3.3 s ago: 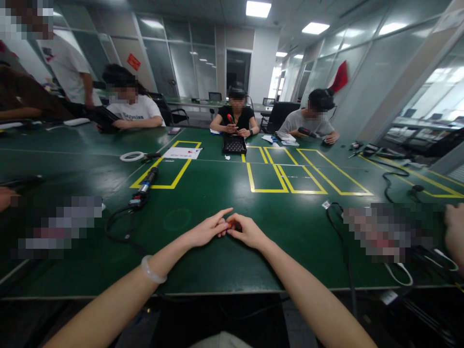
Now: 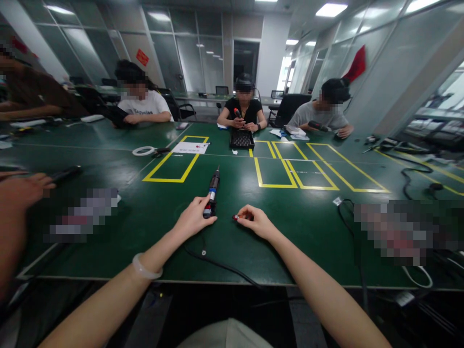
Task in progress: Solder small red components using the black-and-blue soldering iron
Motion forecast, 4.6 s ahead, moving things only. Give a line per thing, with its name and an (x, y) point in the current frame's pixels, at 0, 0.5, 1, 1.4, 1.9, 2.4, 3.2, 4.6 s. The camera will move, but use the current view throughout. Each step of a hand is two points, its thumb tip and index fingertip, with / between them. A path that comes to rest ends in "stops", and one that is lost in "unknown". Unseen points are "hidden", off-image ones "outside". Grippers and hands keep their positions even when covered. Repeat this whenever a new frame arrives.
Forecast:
black-and-blue soldering iron: (212, 192) (232, 199) (231, 201) (232, 200) (232, 196) (204, 186) (156, 172) (154, 175)
left hand: (214, 217)/(211, 195) (235, 227)/(233, 202) (236, 227)/(233, 202) (236, 226)/(233, 203) (236, 219)/(233, 201) (203, 205)/(202, 189) (158, 186)/(152, 178) (237, 213)/(242, 207)

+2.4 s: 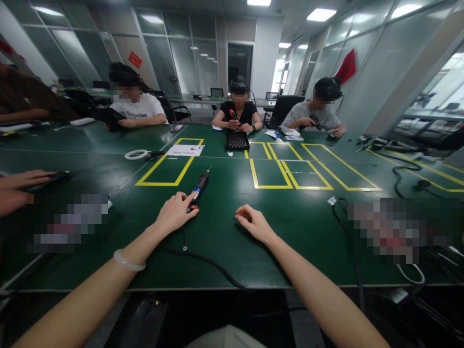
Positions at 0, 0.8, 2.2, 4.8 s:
black-and-blue soldering iron: (198, 190) (148, 177) (145, 180) (151, 178)
left hand: (197, 209)/(196, 192) (151, 191)/(145, 183) (231, 217)/(237, 210) (157, 195)/(144, 184)

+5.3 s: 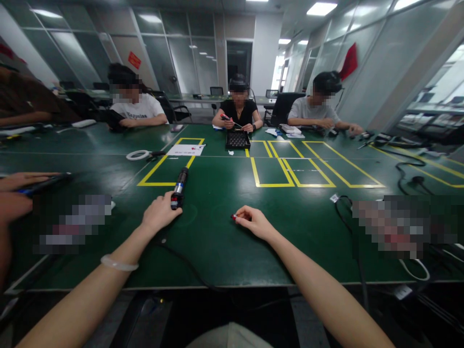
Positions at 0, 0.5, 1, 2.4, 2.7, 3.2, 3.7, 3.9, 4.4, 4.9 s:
black-and-blue soldering iron: (179, 188) (224, 201) (226, 201) (202, 192) (173, 182) (167, 179) (162, 183) stops
left hand: (181, 207)/(173, 193) (225, 228)/(220, 208) (231, 232)/(230, 206) (205, 213)/(206, 201) (177, 200)/(176, 190) (169, 196)/(163, 193) (209, 196)/(211, 197) (236, 209)/(240, 203) (239, 218)/(240, 212) (235, 217)/(236, 212)

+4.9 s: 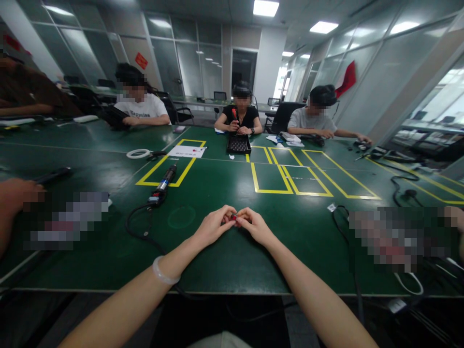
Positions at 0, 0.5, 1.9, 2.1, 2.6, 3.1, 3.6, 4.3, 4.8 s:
black-and-blue soldering iron: (164, 184) (164, 184) (181, 189) (202, 196) (235, 204) (236, 204) (224, 199) (171, 181) (169, 181)
left hand: (235, 222)/(236, 216) (237, 222)/(237, 222) (185, 207)/(179, 193) (206, 214)/(200, 198) (235, 229)/(235, 207) (236, 225)/(234, 206) (222, 216)/(219, 199) (172, 195)/(166, 185) (169, 190)/(164, 191)

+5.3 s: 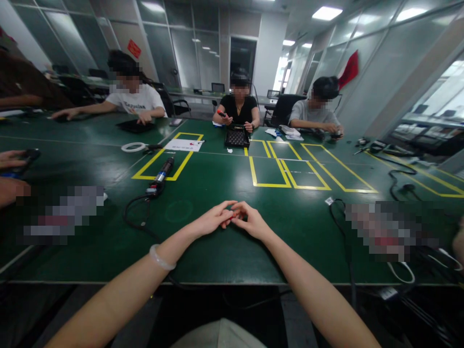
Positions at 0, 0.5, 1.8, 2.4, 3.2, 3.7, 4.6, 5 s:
black-and-blue soldering iron: (160, 176) (160, 176) (160, 176) (160, 176) (160, 176) (160, 176) (181, 183) (224, 194)
left hand: (234, 211)/(237, 203) (233, 213)/(237, 205) (230, 217)/(232, 212) (230, 216)/(232, 211) (230, 215)/(230, 217) (196, 191)/(196, 180) (185, 204)/(186, 186) (227, 222)/(228, 201)

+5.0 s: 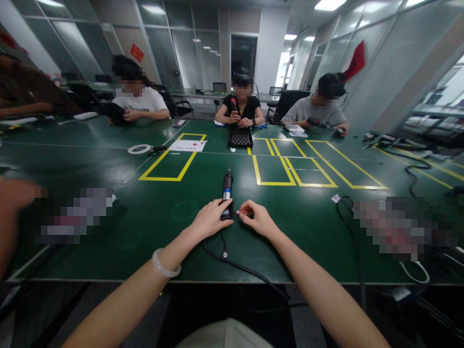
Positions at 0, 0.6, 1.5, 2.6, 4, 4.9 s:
black-and-blue soldering iron: (227, 193) (234, 196) (236, 196) (210, 187) (166, 175) (161, 180)
left hand: (231, 222)/(231, 200) (238, 226)/(239, 201) (243, 218)/(240, 201) (207, 206)/(210, 196) (169, 186)/(164, 186) (238, 207)/(240, 200)

